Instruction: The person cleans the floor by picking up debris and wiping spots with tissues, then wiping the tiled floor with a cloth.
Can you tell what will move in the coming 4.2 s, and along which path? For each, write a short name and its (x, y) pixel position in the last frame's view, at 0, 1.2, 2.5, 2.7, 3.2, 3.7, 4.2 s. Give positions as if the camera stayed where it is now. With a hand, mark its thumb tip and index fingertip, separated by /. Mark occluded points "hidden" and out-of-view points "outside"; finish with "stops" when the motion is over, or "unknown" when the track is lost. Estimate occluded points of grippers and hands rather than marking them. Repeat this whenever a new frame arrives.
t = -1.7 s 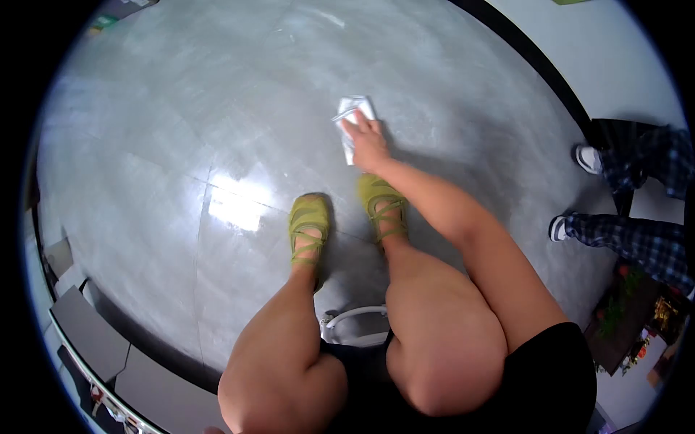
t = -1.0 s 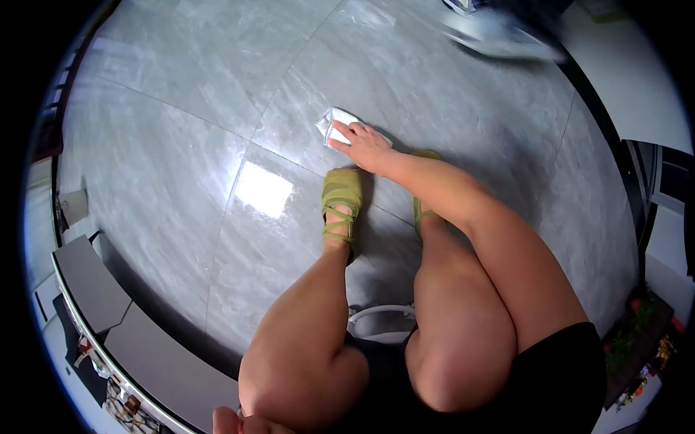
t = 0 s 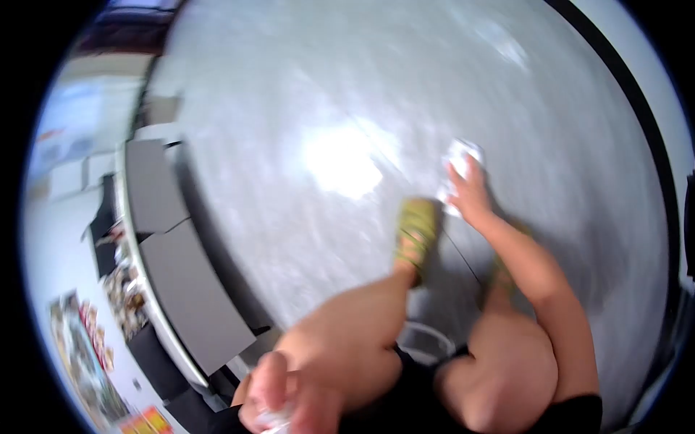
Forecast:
white cleaning cloth: (460, 168) (602, 227) (606, 171) (536, 141) (578, 178) (565, 144) (606, 192)
crumpled white tissue: (276, 419) (178, 188) hidden hidden (366, 361) (533, 278) (527, 286)
left hand: (252, 420)/(264, 412) (168, 196)/(182, 167) (496, 321)/(496, 326) (514, 326)/(520, 346) (351, 332)/(380, 301) (514, 256)/(534, 224) (513, 269)/(516, 224)
right hand: (457, 203)/(456, 170) (594, 217)/(600, 217) (577, 173)/(583, 154) (531, 170)/(533, 143) (570, 205)/(573, 176) (551, 163)/(561, 137) (597, 214)/(606, 193)

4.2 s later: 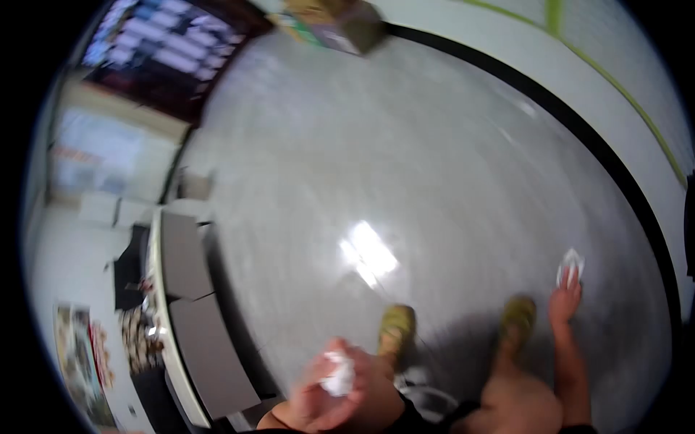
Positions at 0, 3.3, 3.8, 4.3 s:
white cleaning cloth: (570, 269) hidden (630, 385) (654, 272)

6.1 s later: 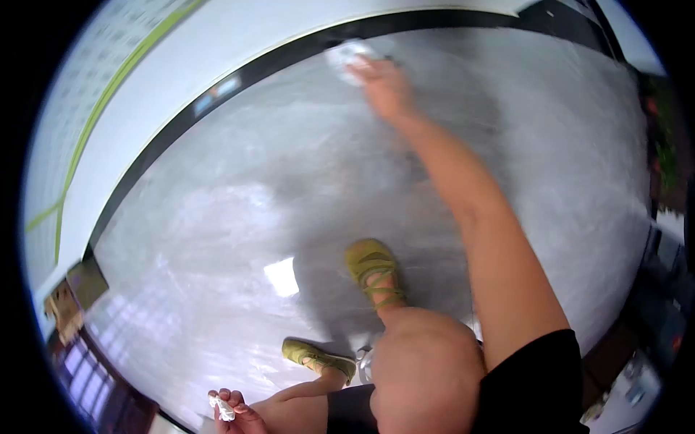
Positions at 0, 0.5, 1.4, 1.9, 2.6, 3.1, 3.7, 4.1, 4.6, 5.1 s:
white cleaning cloth: (354, 62) (296, 88) (230, 234) (203, 322) (189, 332) (179, 279) (180, 236) (267, 146) (166, 177) (181, 311)
crumpled white tissue: (223, 407) outside outside outside outside outside outside outside outside outside
left hand: (224, 413)/(213, 393) outside outside outside outside outside outside outside outside outside
right hand: (368, 82)/(351, 68) (293, 114)/(286, 87) (248, 247)/(221, 231) (223, 332)/(205, 326) (197, 340)/(190, 326) (192, 282)/(185, 280) (191, 245)/(179, 241) (253, 156)/(262, 127) (162, 191)/(162, 169) (186, 303)/(182, 314)

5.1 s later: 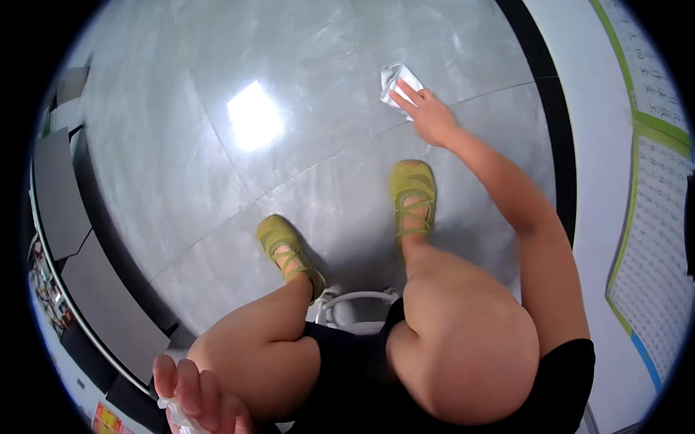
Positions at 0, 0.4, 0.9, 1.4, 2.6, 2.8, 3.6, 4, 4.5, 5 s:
white cleaning cloth: (401, 88) (484, 89) (297, 119) (299, 184) (269, 185) (297, 188) (329, 72) (338, 149) (355, 120) (288, 117)
crumpled white tissue: (180, 418) (176, 419) (173, 419) (155, 399) hidden hidden (157, 431) outside (175, 415) (135, 394)
left hand: (157, 390)/(163, 383) (170, 412)/(171, 411) (162, 406)/(168, 403) (149, 388)/(151, 387) (135, 383)/(135, 381) (132, 381)/(131, 381) (157, 407)/(152, 401) outside (164, 410)/(158, 388) (134, 384)/(118, 365)
right hand: (421, 111)/(397, 89) (481, 114)/(478, 86) (326, 137)/(296, 131) (318, 177)/(305, 197) (272, 202)/(272, 181) (316, 206)/(299, 192) (352, 83)/(332, 77) (368, 160)/(353, 163) (378, 121)/(357, 132) (313, 129)/(289, 124)

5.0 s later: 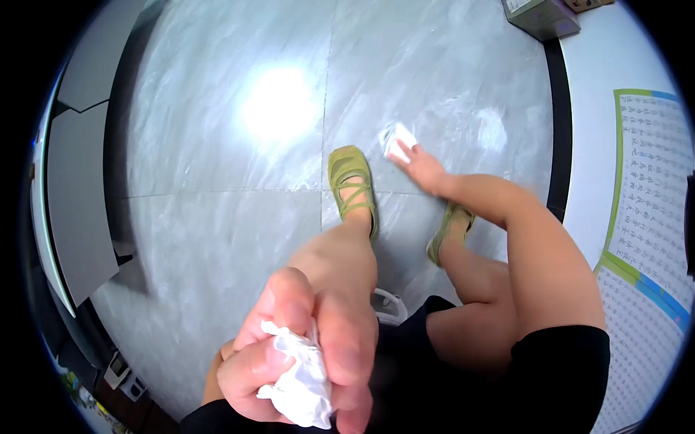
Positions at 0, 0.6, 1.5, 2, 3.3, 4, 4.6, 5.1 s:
white cleaning cloth: (399, 142) (467, 96) (467, 107) (491, 118) (544, 92) (448, 118) (477, 124) (457, 124)
crumpled white tissue: (298, 376) (485, 249) (468, 264) hidden hidden (483, 277) (502, 264) (517, 254)
left hand: (268, 357)/(275, 318) (445, 246)/(469, 171) (473, 226)/(474, 207) (485, 216)/(479, 206) (496, 208)/(490, 206) (494, 230)/(484, 228) (540, 196)/(560, 147) (492, 249)/(520, 194)
right hand: (412, 164)/(396, 148) (486, 111)/(475, 81) (481, 136)/(477, 126) (511, 127)/(513, 122) (581, 96)/(576, 78) (483, 140)/(480, 133) (526, 144)/(524, 139) (486, 121)/(489, 119)

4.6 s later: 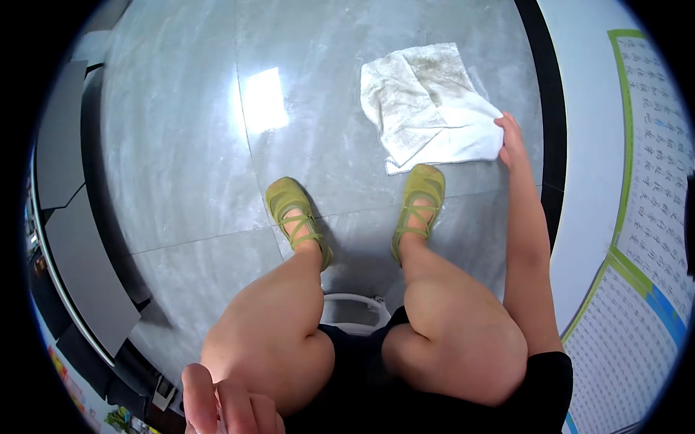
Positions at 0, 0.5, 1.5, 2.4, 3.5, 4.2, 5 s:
white cleaning cloth: (430, 106) (397, 118) (488, 88) (515, 113) (516, 154) (420, 88) (337, 110)
crumpled white tissue: (214, 433) outside hidden hidden hidden hidden (112, 398)
left hand: (191, 425)/(169, 418) (195, 426)/(173, 421) (207, 428)/(192, 419) (203, 423)/(193, 408) (200, 428)/(195, 408) (181, 426)/(169, 400) (87, 373)/(107, 371)
right hand: (496, 120)/(493, 114) (432, 106)/(438, 101) (501, 75)/(512, 54) (542, 112)/(538, 119) (514, 153)/(520, 137) (408, 92)/(419, 62) (332, 129)/(314, 104)

